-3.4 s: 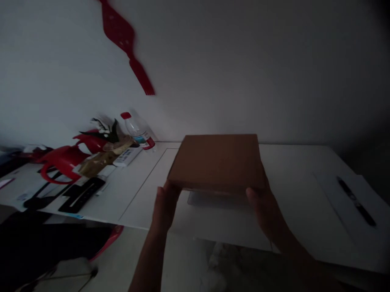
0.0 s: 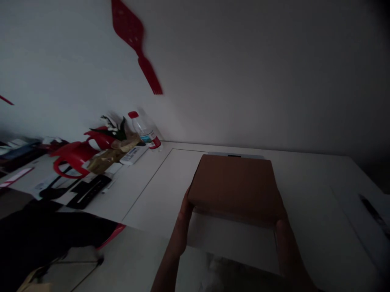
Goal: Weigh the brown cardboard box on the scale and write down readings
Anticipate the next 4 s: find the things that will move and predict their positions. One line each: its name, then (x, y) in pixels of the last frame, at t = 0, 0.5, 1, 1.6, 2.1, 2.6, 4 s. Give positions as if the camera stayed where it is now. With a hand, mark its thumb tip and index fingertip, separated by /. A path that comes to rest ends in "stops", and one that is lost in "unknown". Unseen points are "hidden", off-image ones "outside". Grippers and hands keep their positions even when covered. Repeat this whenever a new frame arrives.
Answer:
brown cardboard box: (235, 187) (234, 187) (172, 177) (143, 192) stops
black pen: (377, 217) (377, 217) (377, 217) (377, 217) (377, 217) (383, 223) (330, 175)
left hand: (178, 213)/(188, 188) (177, 214)/(191, 187) (55, 246)/(117, 191) (60, 237)/(106, 205) unknown
right hand: (274, 219)/(277, 193) (274, 216)/(282, 187) (200, 226)/(224, 171) (147, 230)/(180, 181) (239, 218)/(233, 194) (373, 219)/(380, 223) (302, 168)/(305, 176)

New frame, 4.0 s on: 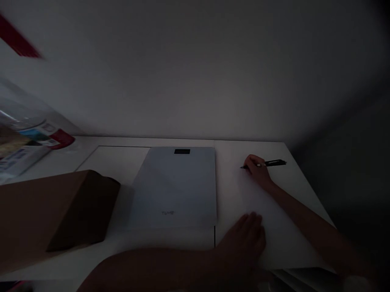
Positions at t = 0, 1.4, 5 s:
black pen: (264, 164) hidden (265, 194)
left hand: (270, 279)/(263, 231) (271, 279)/(264, 230) (41, 235)/(74, 200)

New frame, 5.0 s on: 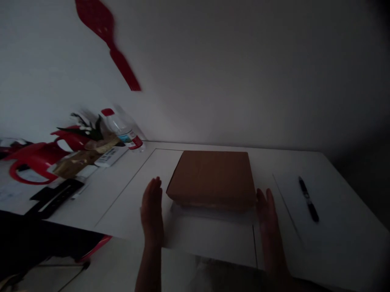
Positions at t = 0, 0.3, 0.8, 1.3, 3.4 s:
brown cardboard box: (213, 178) (213, 178) (213, 178) (213, 178) (180, 172)
left hand: (142, 201)/(154, 183) (135, 213)/(147, 219) (139, 213)/(149, 221) (137, 211)/(148, 220) unknown
right hand: (266, 217)/(270, 192) (283, 220)/(285, 233) (276, 221)/(278, 235) (275, 222)/(276, 235) (205, 232)/(227, 181)

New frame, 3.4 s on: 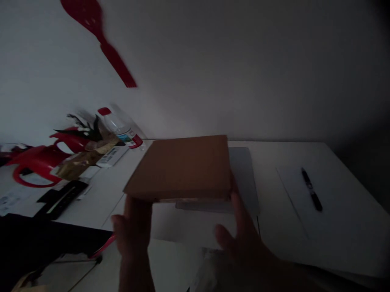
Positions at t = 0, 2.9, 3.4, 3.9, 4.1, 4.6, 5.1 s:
brown cardboard box: (183, 168) (146, 181) stops
black pen: (311, 189) hidden hidden hidden (344, 192) (323, 158) (315, 162)

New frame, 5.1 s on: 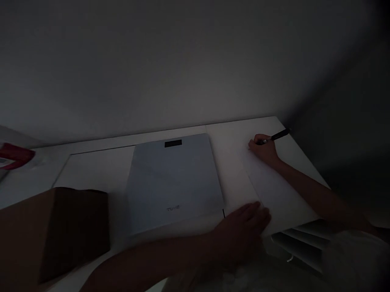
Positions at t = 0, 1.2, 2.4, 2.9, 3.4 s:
brown cardboard box: (40, 239) (40, 239) (40, 239) (40, 239) outside
black pen: (269, 139) (271, 141) (266, 160) stops
right hand: (249, 142)/(257, 146) (250, 140)/(257, 147) (265, 146)/(256, 144) (184, 191)/(175, 182) outside/(89, 223)

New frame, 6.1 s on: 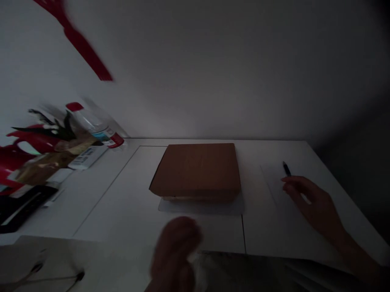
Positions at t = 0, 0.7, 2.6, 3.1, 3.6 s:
right hand: (286, 186)/(283, 182) (294, 176)/(296, 176) unknown

